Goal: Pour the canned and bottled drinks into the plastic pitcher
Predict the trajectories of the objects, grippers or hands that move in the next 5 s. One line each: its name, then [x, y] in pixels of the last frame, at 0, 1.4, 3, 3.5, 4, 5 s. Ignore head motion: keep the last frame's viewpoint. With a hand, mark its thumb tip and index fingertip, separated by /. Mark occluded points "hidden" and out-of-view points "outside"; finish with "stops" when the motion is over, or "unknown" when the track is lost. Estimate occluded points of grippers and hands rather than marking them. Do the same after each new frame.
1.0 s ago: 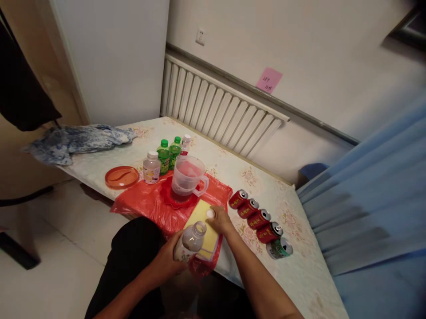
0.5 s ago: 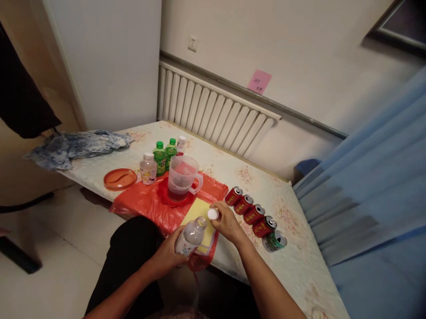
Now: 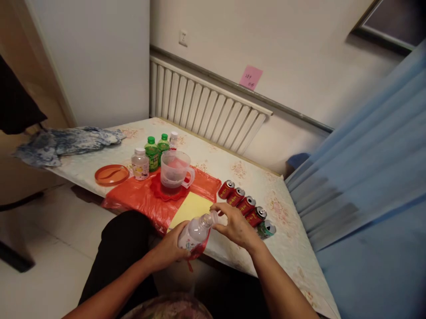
clear plastic drink bottle: [196, 232] [202, 225] hidden [229, 198] [228, 197] [227, 194]
white bottle cap: [214, 216] [213, 211] hidden [235, 190] [234, 188] [232, 186]
left hand: [187, 253]/[195, 223] [198, 245]/[201, 215] [193, 211]/[194, 214] stops
right hand: [213, 225]/[209, 212] [213, 227]/[218, 202] unknown

